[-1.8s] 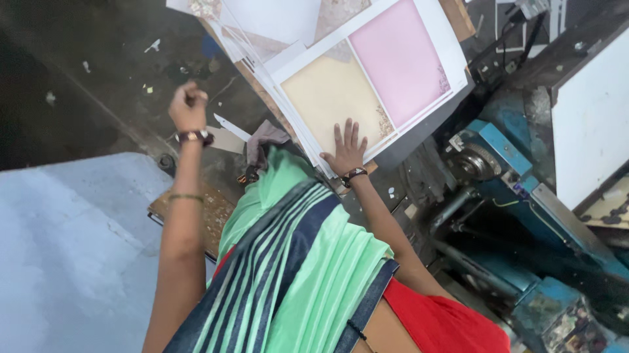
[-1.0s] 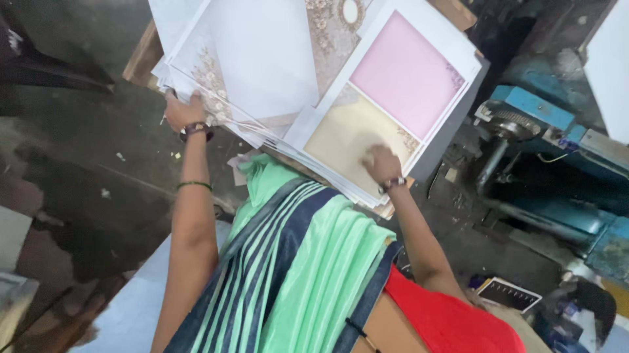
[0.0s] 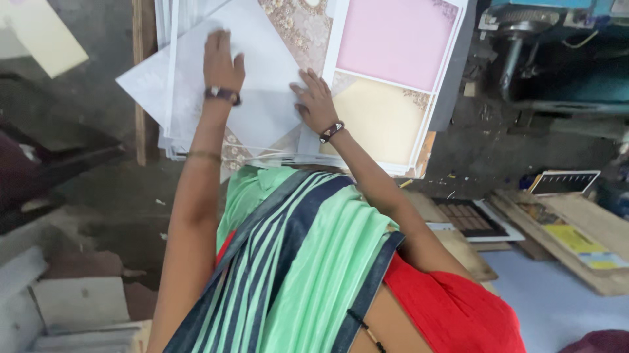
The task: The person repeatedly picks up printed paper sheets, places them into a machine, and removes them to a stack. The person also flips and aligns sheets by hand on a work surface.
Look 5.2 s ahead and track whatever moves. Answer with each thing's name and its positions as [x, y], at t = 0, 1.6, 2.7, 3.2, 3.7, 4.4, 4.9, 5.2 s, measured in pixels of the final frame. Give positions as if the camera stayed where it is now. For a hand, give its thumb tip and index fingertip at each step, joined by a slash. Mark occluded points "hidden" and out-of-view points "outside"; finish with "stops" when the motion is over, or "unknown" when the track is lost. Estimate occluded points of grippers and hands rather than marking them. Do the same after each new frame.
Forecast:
floral printed paper sheet: [241, 74] [163, 65] [241, 59] [248, 53] [495, 83] [294, 50] [58, 102] [74, 119]
left hand: [241, 51]/[229, 26] [85, 42]/[80, 34] unknown
right hand: [296, 104]/[289, 81] [302, 68]/[320, 64] [287, 94]/[296, 98] [297, 137]/[296, 131] [474, 163]/[489, 146] [363, 77]/[373, 62] [287, 75]/[307, 57] [275, 74]/[297, 59]

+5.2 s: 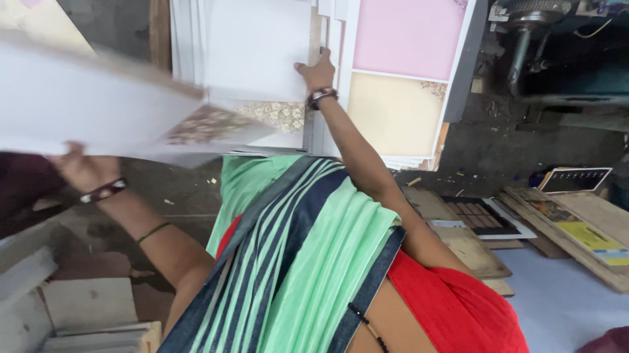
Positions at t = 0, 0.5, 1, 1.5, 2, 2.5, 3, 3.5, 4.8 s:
floral printed paper sheet: [88, 108] [245, 60] [254, 75] [180, 46] [341, 80] [408, 91] [402, 98] stops
floral printed paper sheet: [258, 51] [354, 78] [359, 130] [346, 69] hidden hidden hidden hidden hidden
floral printed paper sheet: hidden hidden hidden [269, 54] [269, 54] [269, 54] [269, 54] [281, 76] [278, 48]
left hand: [90, 146]/[45, 121] [200, 69]/[204, 51] [218, 69]/[226, 54] [188, 68]/[195, 48] [266, 59]/[218, 22] [255, 69]/[232, 48] [211, 57]/[183, 31] [226, 61]/[222, 51] [247, 67]/[251, 57]
right hand: [295, 64]/[318, 49] [353, 103]/[357, 83] [390, 148]/[401, 143] [407, 127]/[401, 124] [402, 101]/[404, 93] [437, 110]/[452, 106] [407, 84]/[432, 67] [291, 140]/[286, 104] [304, 108]/[317, 71]

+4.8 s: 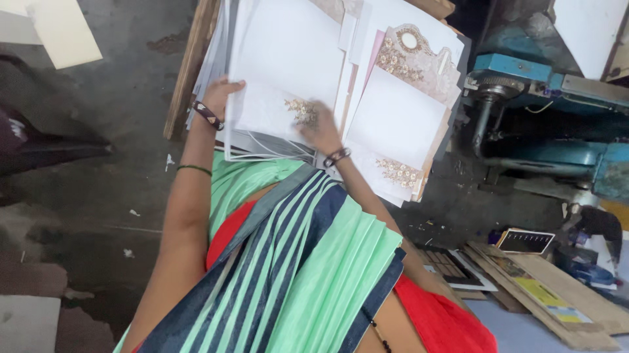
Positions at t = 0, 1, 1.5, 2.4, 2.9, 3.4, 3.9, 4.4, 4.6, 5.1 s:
floral printed paper sheet: [290, 54] [287, 66] [276, 77] [285, 113] [298, 119] [365, 107] [438, 123] [392, 109] [390, 108] [393, 115]
bunch of white paper trim strips: hidden hidden hidden hidden [225, 133] [209, 124] [214, 128] [216, 148] [218, 167] [218, 167]
left hand: [245, 80]/[250, 74] [213, 52]/[218, 50] [192, 60]/[205, 53] [187, 36]/[177, 5] [237, 84]/[222, 85] [222, 71]/[209, 72] [221, 56]/[219, 52] [234, 72]/[216, 54] [248, 67]/[237, 42] [253, 83]/[233, 72]
right hand: [294, 130]/[311, 98] [311, 136]/[312, 139] [312, 119]/[319, 112] [338, 144]/[335, 129] [329, 141]/[326, 124] [410, 135]/[416, 110] [460, 173]/[468, 158] [414, 147]/[428, 148] [417, 149]/[439, 143] [307, 142]/[323, 121]

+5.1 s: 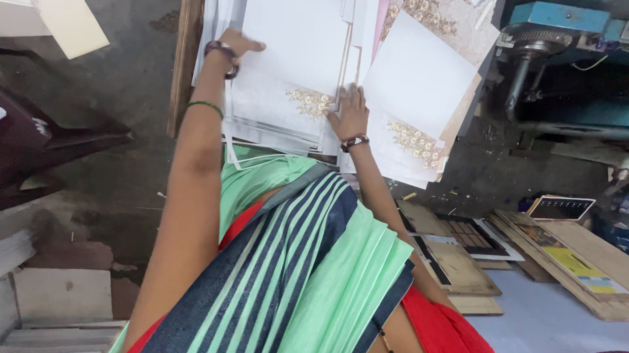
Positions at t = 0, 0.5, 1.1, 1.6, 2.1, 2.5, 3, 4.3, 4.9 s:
floral printed paper sheet: [293, 41] [286, 59] [270, 59] [314, 49] [487, 62] [420, 71] [459, 101] stops
floral printed paper sheet: hidden hidden hidden [277, 61] [277, 61] [277, 61] [277, 61] [356, 77] [356, 86]
bunch of white paper trim strips: [229, 132] [229, 132] [229, 132] [223, 77] [224, 109] [229, 137] [222, 125] [284, 93] [287, 101]
left hand: [265, 46]/[244, 35] [227, 46]/[231, 29] [176, 12]/[191, 9] [231, 23]/[224, 18] [221, 29]/[206, 19] [230, 61]/[192, 37] [209, 49]/[201, 37] [286, 63]/[292, 41] [287, 92]/[295, 80]
right hand: [326, 107]/[343, 83] [339, 108]/[350, 88] [324, 99]/[315, 94] [392, 104]/[380, 102] [528, 106]/[540, 79] [465, 104]/[475, 95] [341, 81]/[345, 54] [335, 119]/[333, 96] [335, 114]/[334, 97]

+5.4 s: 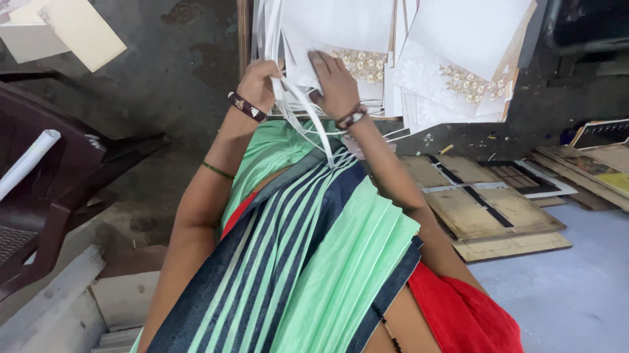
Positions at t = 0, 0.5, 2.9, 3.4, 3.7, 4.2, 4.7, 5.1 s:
floral printed paper sheet: [339, 22] [342, 21] outside outside [486, 24] [451, 48] [414, 5] [414, 5]
bunch of white paper trim strips: [280, 78] [284, 77] hidden hidden hidden [238, 36] stops
left hand: [276, 71]/[278, 67] [289, 81]/[294, 70] unknown
right hand: [318, 92]/[312, 51] [304, 92]/[308, 37] [461, 150]/[452, 150] outside [473, 81]/[465, 89] [394, 121]/[390, 109] [371, 113]/[388, 89] [369, 90]/[386, 73]

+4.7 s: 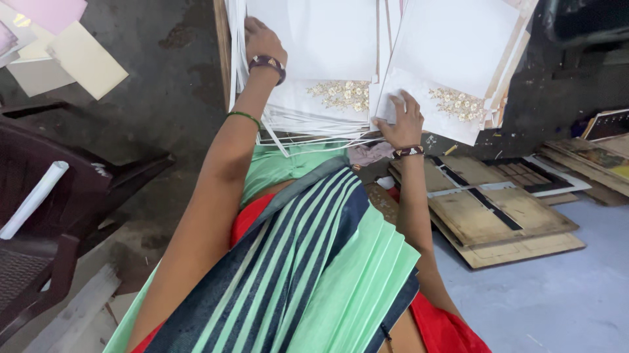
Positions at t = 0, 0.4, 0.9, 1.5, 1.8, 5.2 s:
floral printed paper sheet: [319, 37] [319, 37] [251, 49] [233, 24] outside outside
bunch of white paper trim strips: [239, 59] [239, 59] [239, 59] [239, 59] [239, 59] outside
left hand: [275, 40]/[249, 16] [255, 31]/[224, 16] [234, 11]/[210, 18] [227, 14]/[225, 17] [245, 14]/[249, 17] outside
right hand: [377, 122]/[393, 97] [374, 100]/[390, 82] [360, 98]/[372, 77] [357, 73]/[366, 55] [306, 50]/[303, 14] [229, 25]/[230, 15]

